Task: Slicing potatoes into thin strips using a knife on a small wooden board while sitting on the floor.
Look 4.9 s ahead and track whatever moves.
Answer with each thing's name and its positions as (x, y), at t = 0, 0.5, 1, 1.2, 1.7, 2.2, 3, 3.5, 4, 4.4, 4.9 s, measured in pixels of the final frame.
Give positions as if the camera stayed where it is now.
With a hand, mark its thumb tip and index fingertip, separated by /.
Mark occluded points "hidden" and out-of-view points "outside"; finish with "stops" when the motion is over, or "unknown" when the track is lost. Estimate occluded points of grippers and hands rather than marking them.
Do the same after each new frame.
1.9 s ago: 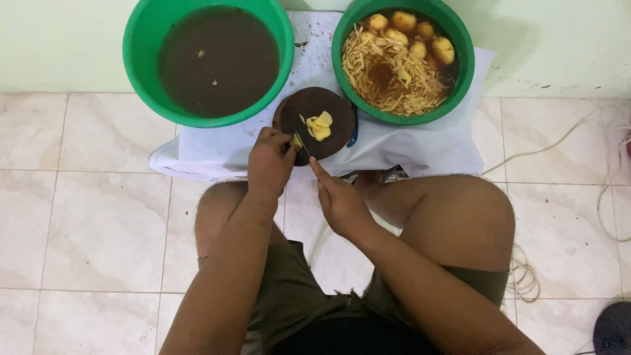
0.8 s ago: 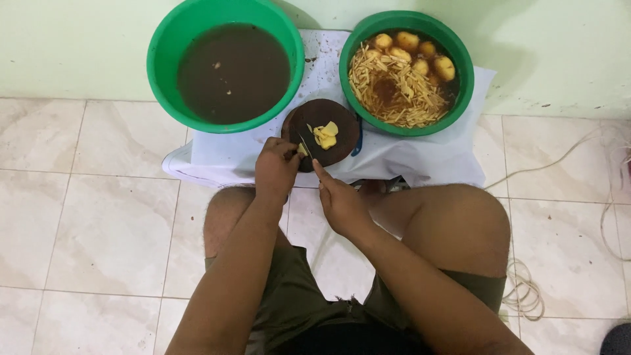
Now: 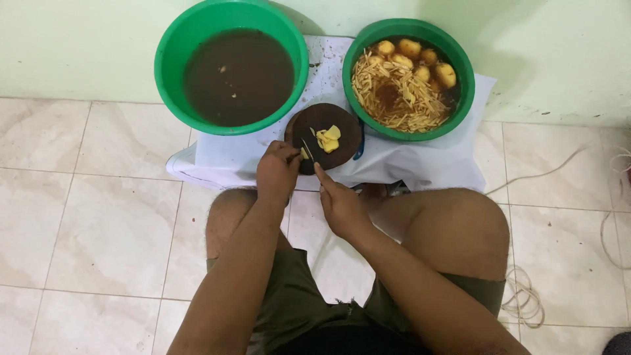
kitchen knife: (312, 158) (309, 155) (311, 155) (311, 161) (308, 163) (318, 152) (330, 175) (328, 177) (310, 166) (324, 159) (331, 158)
thin potato slice: (304, 154) (302, 153) (303, 153) (303, 154) (303, 154) (309, 142) hidden hidden hidden hidden hidden
left hand: (299, 159)/(298, 156) (299, 158)/(297, 156) (296, 157)/(296, 157) (297, 158)/(295, 157) (295, 159)/(295, 158) (303, 154)/(301, 152) (318, 155)/(310, 143) (332, 129)/(329, 126) (280, 153)/(283, 150) (291, 155)/(290, 147) (305, 137)/(303, 117)
right hand: (326, 189)/(317, 164) (323, 187)/(314, 164) (325, 186)/(316, 161) (326, 193)/(316, 168) (324, 193)/(313, 169) (328, 181)/(323, 156) (346, 205)/(343, 184) (341, 201)/(336, 182) (328, 184)/(321, 176) (337, 182)/(330, 170) (343, 184)/(335, 171)

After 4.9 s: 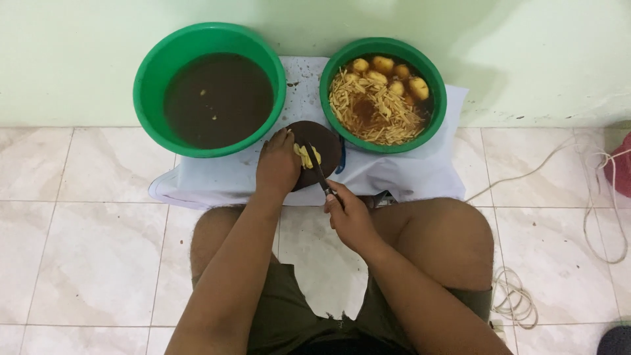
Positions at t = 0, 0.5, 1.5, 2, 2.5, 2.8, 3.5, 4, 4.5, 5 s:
kitchen knife: (319, 172) (319, 166) (301, 173) (302, 172) (301, 171) (301, 174) (301, 177) (300, 177) (299, 170) (294, 173)
left hand: (294, 151)/(291, 132) (284, 171)/(284, 153) (288, 171)/(284, 163) (273, 160)/(260, 149) (287, 177)/(284, 166) stops
right hand: (332, 196)/(324, 184) (335, 196)/(327, 171) (317, 202)/(305, 179) (318, 204)/(308, 179) (317, 204)/(308, 180) (318, 208)/(307, 183) (316, 207)/(306, 182) (315, 209)/(305, 184) (314, 201)/(304, 178) (308, 203)/(299, 178)

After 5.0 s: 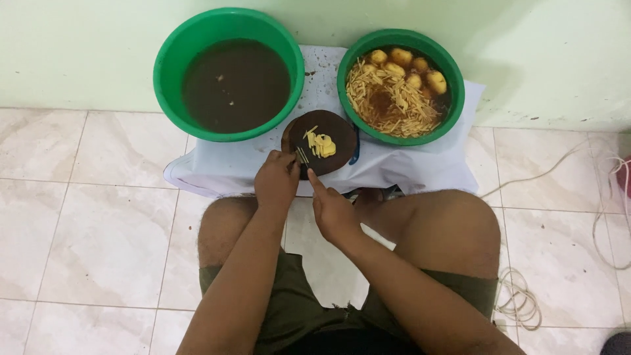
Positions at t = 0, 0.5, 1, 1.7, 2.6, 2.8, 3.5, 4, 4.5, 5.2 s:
kitchen knife: (306, 164) (307, 167) (309, 167) (304, 165) (308, 166) (309, 168) (316, 167) (324, 179) (330, 184) (314, 174)
left hand: (295, 164)/(292, 159) (293, 162)/(293, 158) (293, 162)/(291, 159) (292, 163)/(291, 161) (293, 162)/(291, 160) (294, 161)/(292, 159) (293, 157)/(292, 150) (318, 161)/(310, 152) (327, 140)/(322, 144) (286, 145)/(283, 135)
right hand: (319, 194)/(310, 169) (322, 199)/(312, 175) (324, 197)/(314, 173) (319, 194)/(309, 172) (323, 192)/(314, 169) (324, 197)/(315, 174) (326, 189)/(325, 168) (332, 200)/(331, 182) (344, 211)/(341, 195) (334, 200)/(325, 185)

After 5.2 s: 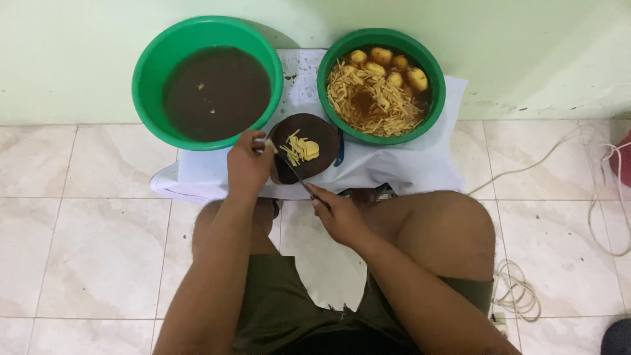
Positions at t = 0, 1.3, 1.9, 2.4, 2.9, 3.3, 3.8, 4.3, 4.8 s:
kitchen knife: (297, 176) (303, 168) (300, 170) (295, 171) (298, 178) (299, 180) (295, 176) (291, 166) (289, 163)
thin potato slice: (270, 146) (289, 157) stops
left hand: (268, 148)/(265, 138) (284, 163)/(280, 154) (282, 162)/(279, 156) (278, 162)/(277, 156) (279, 159)/(276, 154) (281, 161)/(281, 159) stops
right hand: (317, 201)/(308, 186) (318, 196)/(311, 172) (316, 204)/(306, 180) (313, 202)/(301, 180) (320, 216)/(310, 193) (325, 218)/(312, 196) (315, 210)/(303, 187) (309, 194)/(299, 174) (304, 189)/(294, 168)

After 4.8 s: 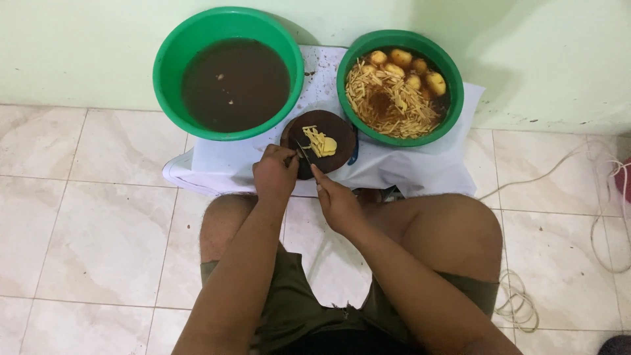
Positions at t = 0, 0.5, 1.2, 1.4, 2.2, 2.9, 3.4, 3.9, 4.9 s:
kitchen knife: (308, 159) (303, 154) (354, 137) (355, 136) (355, 135) (315, 171) (315, 169) (313, 172) (307, 167)
thin potato slice: hidden hidden hidden hidden (325, 139) (287, 158) (295, 161) stops
left hand: (293, 159)/(293, 158) (294, 158)/(293, 156) (326, 155)/(325, 145) (328, 154)/(326, 145) (325, 134)/(322, 135) (279, 160)/(278, 156) (291, 171)/(289, 161) (296, 166)/(293, 158) (297, 164)/(291, 157)
right hand: (322, 185)/(312, 165) (318, 182)/(310, 159) (365, 169)/(361, 147) (365, 169)/(362, 145) (364, 168)/(362, 144) (331, 197)/(319, 176) (332, 201)/(323, 180) (328, 203)/(320, 183) (323, 197)/(314, 176)

